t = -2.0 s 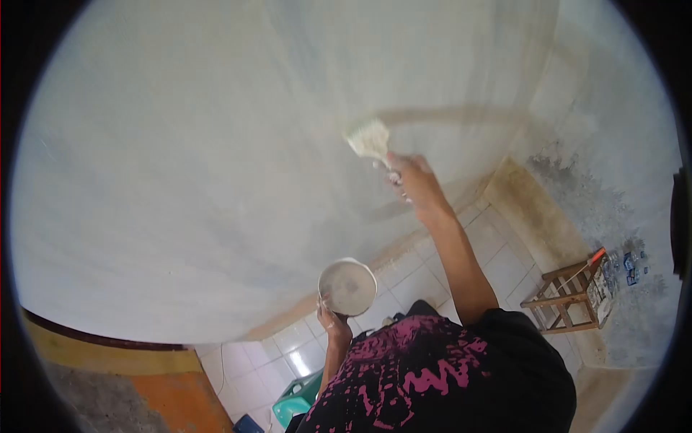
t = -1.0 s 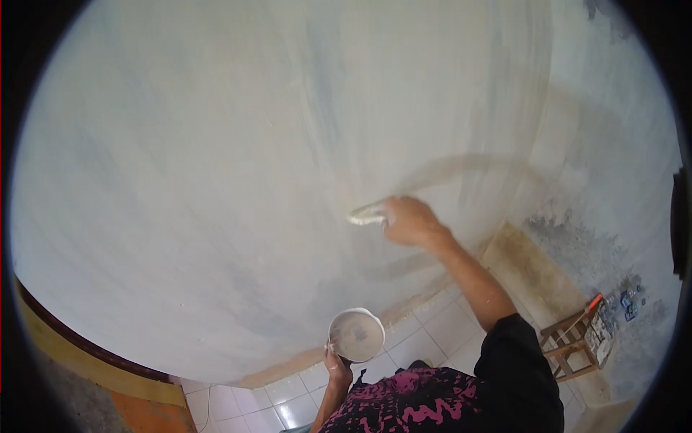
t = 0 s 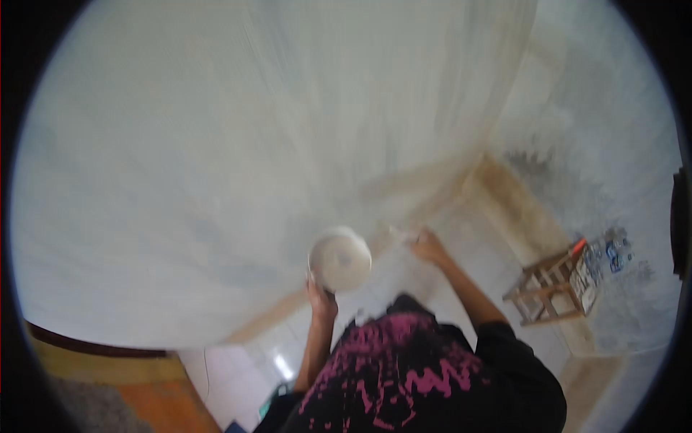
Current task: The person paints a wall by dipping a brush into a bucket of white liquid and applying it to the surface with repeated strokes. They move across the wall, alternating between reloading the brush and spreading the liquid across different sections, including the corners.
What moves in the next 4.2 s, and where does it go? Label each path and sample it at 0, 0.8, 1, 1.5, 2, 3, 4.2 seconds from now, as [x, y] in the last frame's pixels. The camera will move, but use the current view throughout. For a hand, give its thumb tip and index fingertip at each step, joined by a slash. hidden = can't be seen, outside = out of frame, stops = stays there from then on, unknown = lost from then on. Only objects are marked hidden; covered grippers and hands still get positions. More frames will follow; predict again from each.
wide paint brush: [402, 235] [392, 240] [393, 233] [404, 223] [409, 212] [380, 179] [378, 141]
small round paint bucket: [341, 260] [370, 250] [372, 246] [391, 237] [390, 238] [364, 297] [372, 288]
left hand: [316, 274]/[318, 260] [347, 255]/[350, 248] [349, 252]/[354, 247] [372, 247]/[373, 241] [372, 250]/[379, 241] [359, 308]/[343, 305] [319, 361]/[325, 363]
right hand: [407, 241]/[407, 229] [400, 232]/[397, 230] [404, 228]/[402, 224] [423, 215]/[409, 217] [425, 213]/[416, 212] [386, 182]/[382, 191] [384, 150]/[383, 164]

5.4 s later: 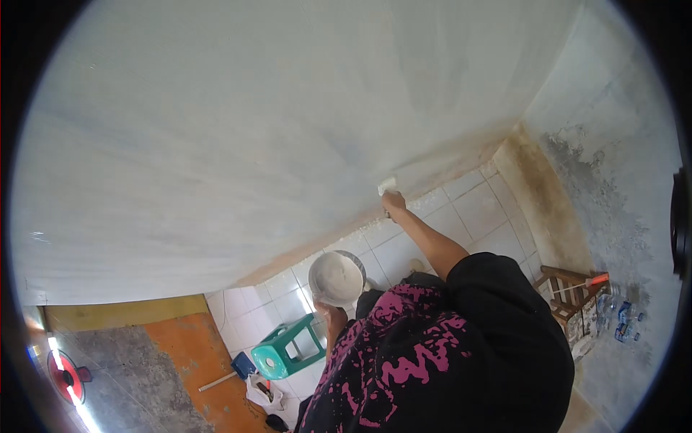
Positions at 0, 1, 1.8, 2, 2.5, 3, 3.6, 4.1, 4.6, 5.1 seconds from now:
wide paint brush: [387, 187] [393, 180] [382, 253] [369, 240] [384, 184] [406, 164] [351, 36] [395, 121] [413, 182] [402, 146]
small round paint bucket: [336, 278] [349, 247] [363, 247] [363, 246] [360, 241] [358, 242] [357, 242] [359, 244] [356, 245] [349, 251]
left hand: [310, 313]/[298, 307] [331, 263]/[326, 250] [334, 253]/[335, 238] [335, 254]/[336, 240] [340, 256]/[333, 241] [344, 256]/[329, 245] [348, 260]/[326, 245] [342, 258]/[333, 245] [331, 258]/[334, 244] [327, 262]/[327, 250]
right hand: [384, 189]/[384, 198] [402, 182]/[405, 179] [399, 240]/[398, 236] [390, 236]/[392, 230] [399, 191]/[399, 198] [401, 160]/[399, 165] [363, 57]/[360, 77] [396, 125]/[395, 136] [415, 176]/[412, 183] [400, 151]/[400, 159]

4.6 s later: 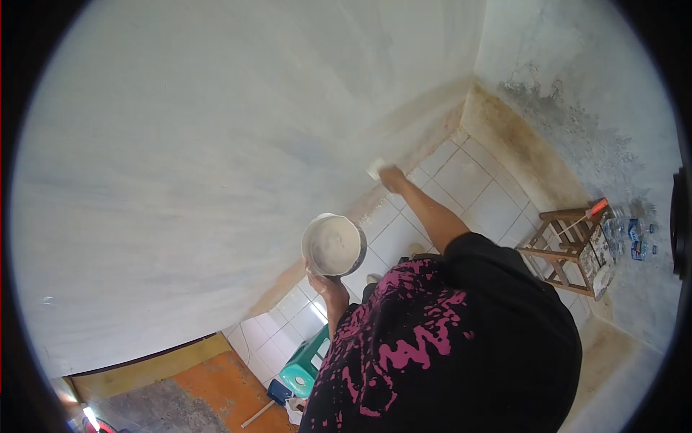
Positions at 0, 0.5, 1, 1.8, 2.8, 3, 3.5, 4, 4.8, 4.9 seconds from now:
wide paint brush: [377, 170] [356, 139] [375, 171] [345, 249] [359, 154] [344, 126] [372, 165] [335, 117] [319, 122] [314, 129]
small round paint bucket: [333, 246] [328, 253] [329, 250] [334, 251] [320, 251] [323, 252] [330, 254] [331, 251] [329, 247] [327, 245]
left hand: [311, 264]/[313, 251] [308, 269]/[308, 258] [316, 263]/[311, 255] [305, 257]/[308, 246] [298, 257]/[299, 249] [299, 258]/[300, 251] [306, 259]/[305, 253] [306, 257]/[306, 251] [305, 253]/[306, 247] [302, 252]/[304, 243]
right hand: [377, 164]/[378, 172] [354, 145]/[358, 152] [373, 166]/[385, 173] [351, 239]/[353, 238] [362, 155]/[365, 164] [350, 128]/[354, 145] [373, 164]/[379, 173] [342, 124]/[354, 147] [328, 136]/[334, 156] [323, 145]/[330, 165]

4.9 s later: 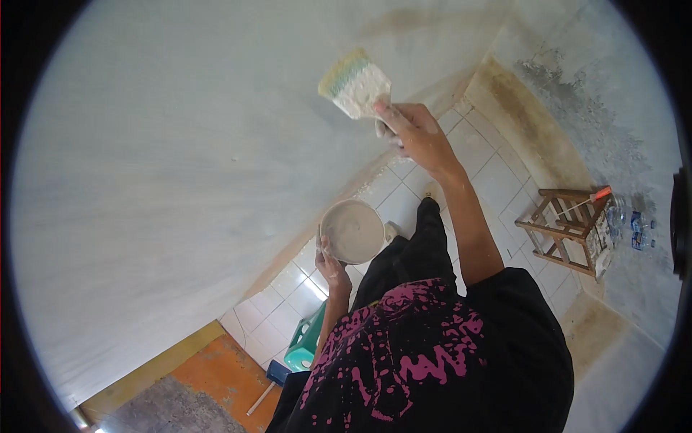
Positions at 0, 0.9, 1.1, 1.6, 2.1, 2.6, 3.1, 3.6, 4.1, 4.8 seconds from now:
wide paint brush: [362, 90] [382, 238] [384, 245] [407, 230] [478, 159] [500, 136] [508, 100] hidden hidden hidden
small round paint bucket: [351, 232] [362, 234] [369, 238] [391, 239] [442, 179] [463, 159] [458, 142] [455, 145] [447, 152] [462, 156]
left hand: [324, 243]/[321, 230] [336, 234]/[335, 218] [343, 237]/[339, 220] [360, 248]/[354, 227] [420, 196]/[404, 183] [439, 162]/[427, 155] [431, 148]/[422, 139] [429, 152]/[418, 141] [421, 159]/[410, 148] [436, 157]/[427, 150]
right hand: [378, 112]/[379, 139] [398, 236]/[396, 230] [404, 249]/[402, 240] [430, 238]/[430, 226] [499, 169]/[488, 149] [520, 147]/[507, 132] [530, 110]/[511, 99] unknown

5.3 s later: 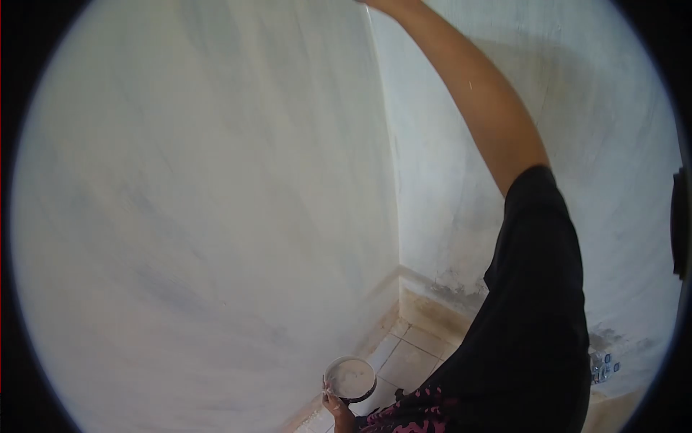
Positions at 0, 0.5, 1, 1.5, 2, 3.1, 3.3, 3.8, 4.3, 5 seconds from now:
wide paint brush: [407, 204] [404, 280] [360, 336] [351, 371] [347, 358] [324, 190] [320, 149] [382, 332] [353, 364] [355, 364]
right hand: outside [407, 287]/[410, 278] [376, 345]/[378, 343] [367, 369]/[360, 360] [365, 359]/[362, 353] [306, 69]/[294, 42] [342, 176]/[329, 153] [397, 340]/[393, 328] [362, 364]/[372, 362] [365, 362]/[363, 358]

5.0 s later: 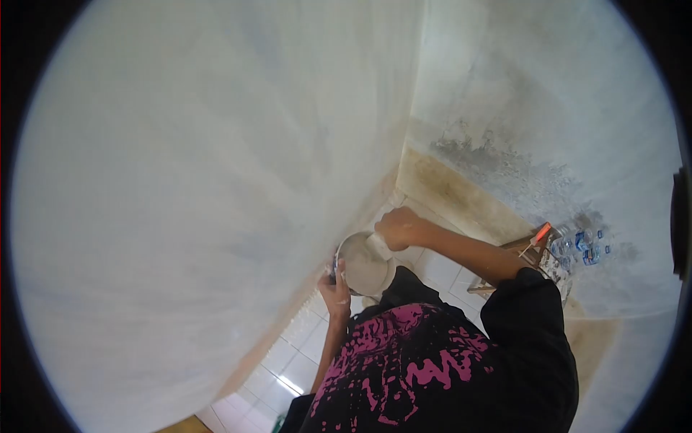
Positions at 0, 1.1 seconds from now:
left hand: [341, 262]/[337, 252] [345, 279]/[334, 264]
right hand: [394, 240]/[390, 234] [413, 257]/[411, 248]

